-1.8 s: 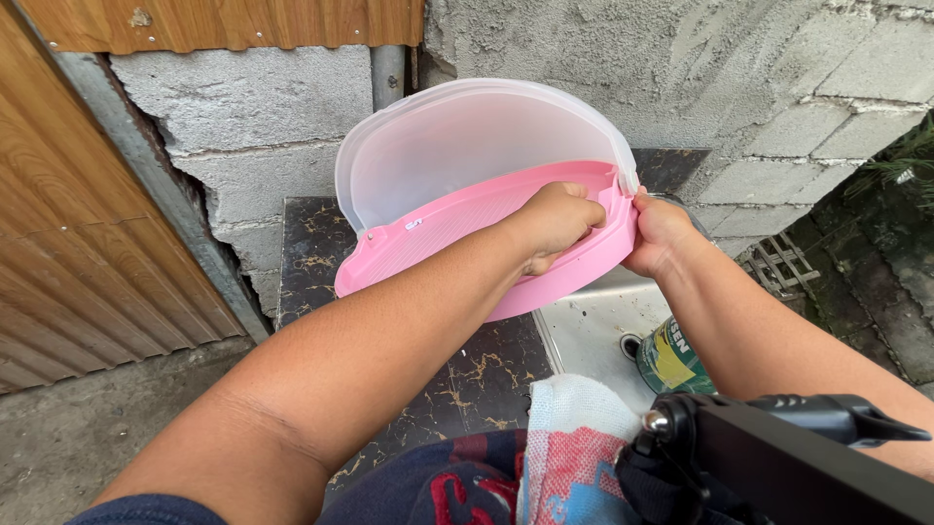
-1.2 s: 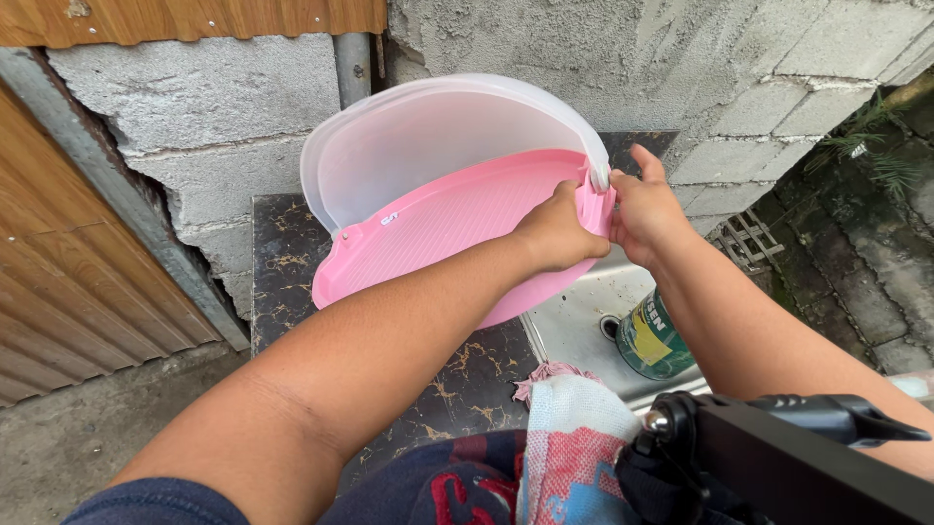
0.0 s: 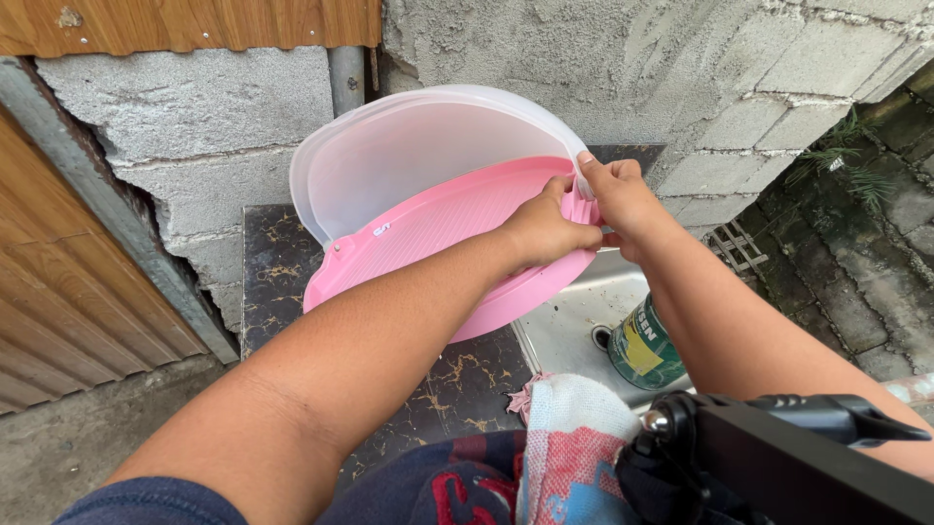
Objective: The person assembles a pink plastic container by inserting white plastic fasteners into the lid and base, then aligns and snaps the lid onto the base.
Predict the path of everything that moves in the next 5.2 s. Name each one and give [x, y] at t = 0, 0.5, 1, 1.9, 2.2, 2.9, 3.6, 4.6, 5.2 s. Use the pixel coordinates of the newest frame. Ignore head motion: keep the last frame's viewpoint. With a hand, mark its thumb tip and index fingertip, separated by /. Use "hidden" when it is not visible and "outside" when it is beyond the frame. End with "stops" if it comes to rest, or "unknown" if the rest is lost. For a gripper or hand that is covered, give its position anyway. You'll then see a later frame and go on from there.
pink oval plastic base: [452, 245] [454, 248] [450, 247] [407, 223] [390, 211] [407, 269] [456, 296] [463, 284] [444, 284]
translucent domed plastic lid: [435, 137] [432, 142] [432, 141] [434, 120] [431, 103] [421, 158] [386, 165] [379, 149] [356, 138]
white round plastic fastener: [585, 184] hidden hidden hidden [493, 168] [544, 202] [554, 178] [549, 159] [539, 145]
left hand: [596, 246]/[567, 177] [599, 258]/[573, 210] [592, 253]/[567, 198] [482, 214]/[487, 198] [473, 194]/[451, 193] [541, 257]/[532, 235] [558, 136]/[558, 174] [544, 121]/[533, 164] [526, 104]/[526, 153]
right hand: [588, 160]/[599, 178] [565, 169]/[595, 177] [577, 172]/[589, 183] [512, 198]/[537, 173] [476, 192]/[504, 161] [533, 222]/[552, 186] [554, 197]/[557, 158] [545, 179]/[549, 166] [549, 152]/[544, 136]

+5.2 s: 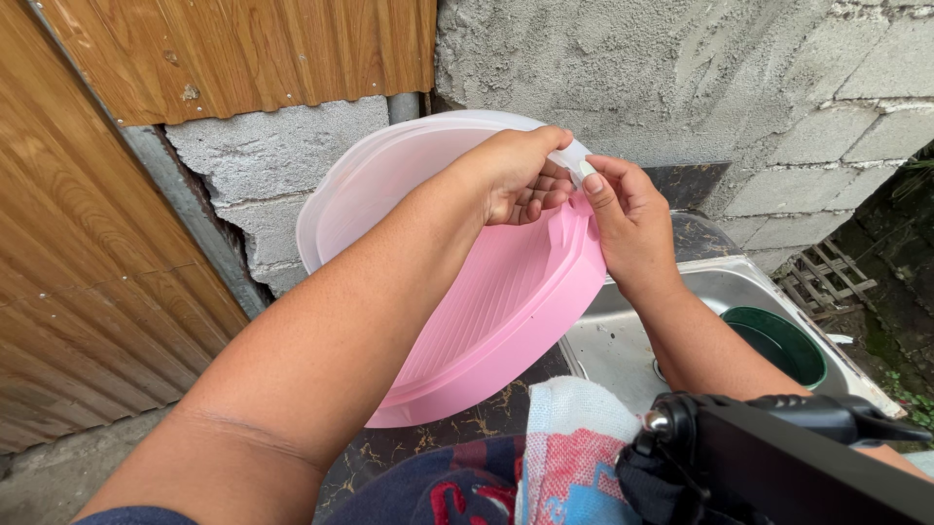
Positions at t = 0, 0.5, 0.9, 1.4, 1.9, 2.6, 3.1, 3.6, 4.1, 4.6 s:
pink oval plastic base: [489, 306] [475, 298] [480, 296] [493, 303] [498, 303] [490, 289] [472, 280] [470, 295] [472, 314] [464, 333]
translucent domed plastic lid: [409, 172] [416, 151] [417, 163] [422, 175] [422, 177] [425, 157] [417, 152] [412, 159] [420, 178] [428, 191]
white round plastic fastener: [581, 172] [579, 165] [572, 162] [586, 166] [584, 164] [578, 160] [562, 161] [561, 161] [570, 182] [581, 206]
left hand: [568, 134]/[568, 179] [581, 145]/[550, 194] [567, 123]/[548, 191] [582, 129]/[576, 184] [574, 147]/[570, 172] [558, 124]/[558, 174] [538, 120]/[542, 162] [539, 124]/[548, 176] [551, 153]/[557, 196] [567, 172]/[571, 207]
right hand: [590, 179]/[586, 163] [576, 184]/[579, 154] [569, 182]/[573, 156] [584, 180]/[586, 155] [583, 176]/[584, 153] [585, 164]/[590, 156] [583, 152]/[552, 188] [577, 168]/[558, 188] [593, 171]/[574, 199] [592, 193]/[579, 222]

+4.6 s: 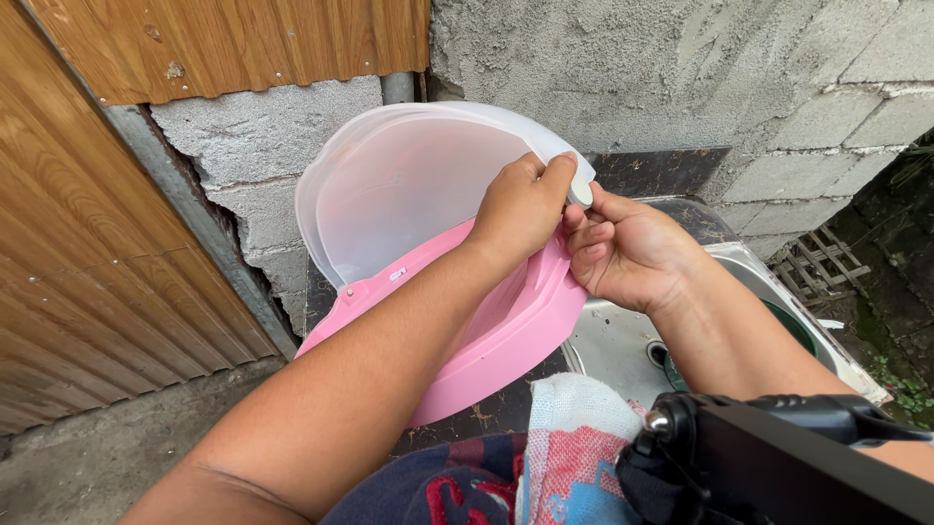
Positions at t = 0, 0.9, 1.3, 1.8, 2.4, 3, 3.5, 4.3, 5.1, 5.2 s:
pink oval plastic base: [460, 321] [452, 325] [409, 296] [376, 257] [402, 308] [392, 314] [391, 329] stops
translucent domed plastic lid: [423, 175] [421, 175] [421, 165] [438, 144] [437, 178] [435, 211] [429, 237] [433, 231] [437, 222] [434, 223]
white round plastic fastener: [581, 191] [573, 198] [562, 191] [539, 175] [557, 238] [528, 333] [524, 368] [523, 362] [538, 343] [537, 344]
left hand: [567, 156]/[570, 192] [584, 230]/[547, 228] [551, 328]/[523, 212] [513, 282]/[499, 157] [543, 318]/[526, 278] [506, 373]/[502, 339] [503, 364]/[502, 351] [534, 345]/[510, 360] [539, 319]/[522, 344] [538, 321]/[523, 344]
right hand: [592, 178]/[579, 208] [584, 180]/[560, 204] [571, 174]/[543, 201] [553, 171]/[542, 193] [570, 228]/[544, 255] [535, 327]/[515, 329] [529, 368]/[517, 370] [536, 352]/[523, 356] [552, 320]/[512, 324] [552, 321]/[514, 325]

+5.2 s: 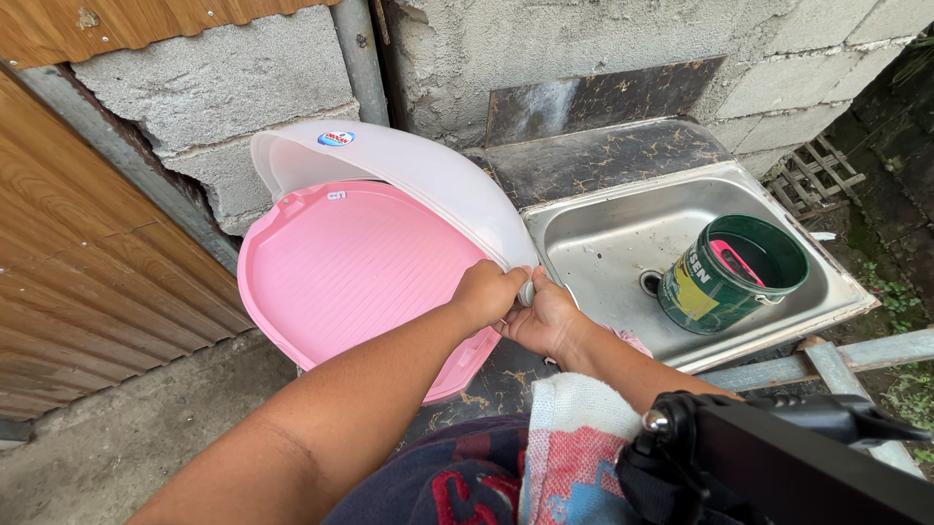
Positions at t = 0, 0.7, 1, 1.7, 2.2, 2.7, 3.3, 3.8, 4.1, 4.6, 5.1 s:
pink oval plastic base: [368, 287] [380, 295] [378, 294] [419, 284] [418, 293] [424, 306] [438, 305] [426, 309] stops
translucent domed plastic lid: [406, 171] [416, 164] [407, 155] [435, 157] [434, 164] [437, 190] [428, 190] [421, 199] stops
left hand: [525, 269]/[511, 294] [353, 324]/[313, 312] [317, 351]/[306, 351] [435, 366]/[433, 383] [339, 368]/[343, 353] [409, 383]/[394, 375] [298, 293]/[291, 298] [296, 294]/[289, 291] [294, 295]/[287, 290] [294, 294]/[283, 287] [296, 291]/[283, 301]
right hand: [541, 268]/[501, 275] [547, 255]/[528, 264] [532, 267]/[532, 258] [577, 238]/[579, 250] [576, 225]/[581, 241] [581, 211]/[590, 225] [591, 215]/[597, 230] [587, 227]/[590, 243] [585, 230]/[588, 245] [573, 236]/[583, 249] [578, 234]/[584, 247]

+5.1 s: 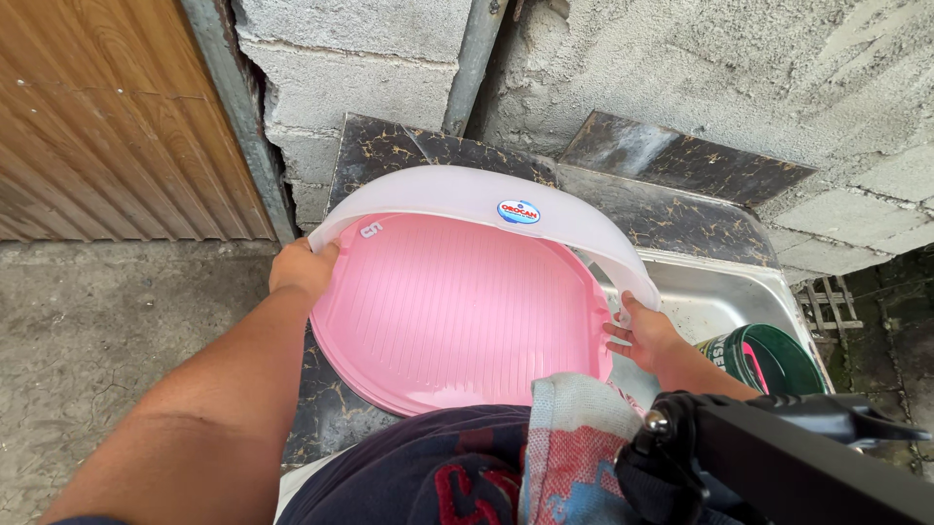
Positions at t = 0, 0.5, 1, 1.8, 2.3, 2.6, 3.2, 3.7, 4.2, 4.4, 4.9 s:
pink oval plastic base: [458, 314] [460, 324] [459, 330] [436, 295] [442, 288] [442, 297] [413, 290] [402, 281] [390, 293] [412, 302] [430, 306]
translucent domed plastic lid: [489, 201] [480, 217] [477, 218] [479, 180] [483, 175] [484, 180] [488, 185] [489, 178] [478, 188] [476, 199] [474, 187]
left hand: [336, 245]/[316, 250] [327, 254]/[314, 261] [322, 260]/[307, 266] [314, 240]/[290, 229] [284, 181]/[300, 196] [277, 190]/[296, 193] [273, 183]/[291, 178] [264, 174]/[264, 161] [284, 187]/[257, 200] [281, 193]/[250, 204] [280, 201]/[254, 219]
right hand: [627, 296]/[624, 309] [622, 298]/[615, 312] [617, 310]/[611, 316] [595, 308]/[594, 294] [582, 306]/[585, 318] [474, 263]/[488, 270] [293, 204]/[291, 187] [283, 191]/[287, 176] [278, 231]/[271, 210] [289, 255]/[284, 221] [594, 314]/[584, 326]

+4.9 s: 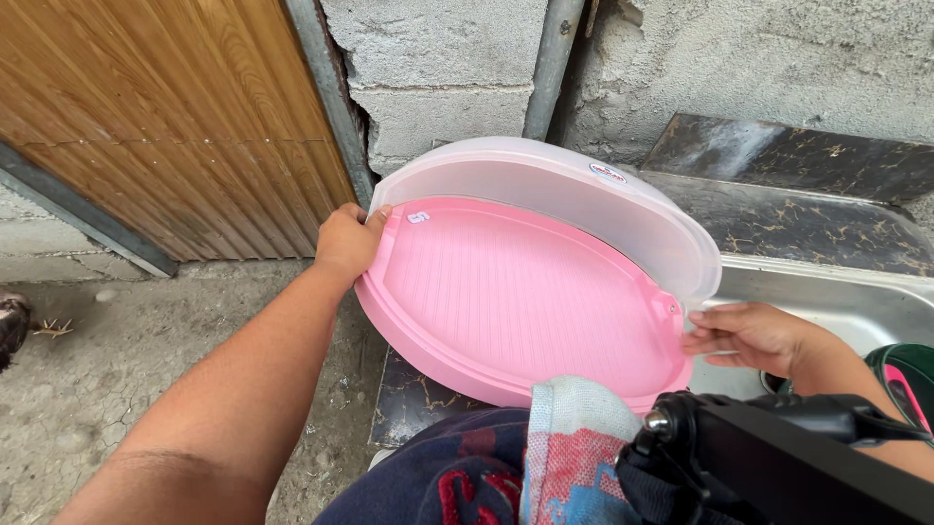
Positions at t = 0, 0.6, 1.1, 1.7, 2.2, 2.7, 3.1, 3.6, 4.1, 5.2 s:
pink oval plastic base: [521, 300] [528, 314] [536, 314] [531, 307] stops
translucent domed plastic lid: [562, 187] [549, 204] [547, 205] [541, 211] [539, 215] [540, 226] [536, 230] [529, 224] [551, 201] [572, 192]
left hand: [388, 209]/[367, 226] [384, 244]/[367, 255] [387, 250]/[366, 251] [399, 263]/[380, 275] [392, 262]/[383, 264] [390, 266]/[384, 270] [390, 270]/[381, 269] [375, 269]/[373, 270] [392, 235]/[399, 242] [411, 220]/[411, 219]
right hand: [693, 314]/[683, 326] [681, 288]/[681, 306] [695, 274]/[697, 293] [688, 277]/[682, 286] [686, 284]/[679, 294] [680, 297]/[677, 302] [673, 305]/[672, 309] [671, 294]/[669, 299] [692, 298]/[690, 298] [706, 294]/[701, 297]

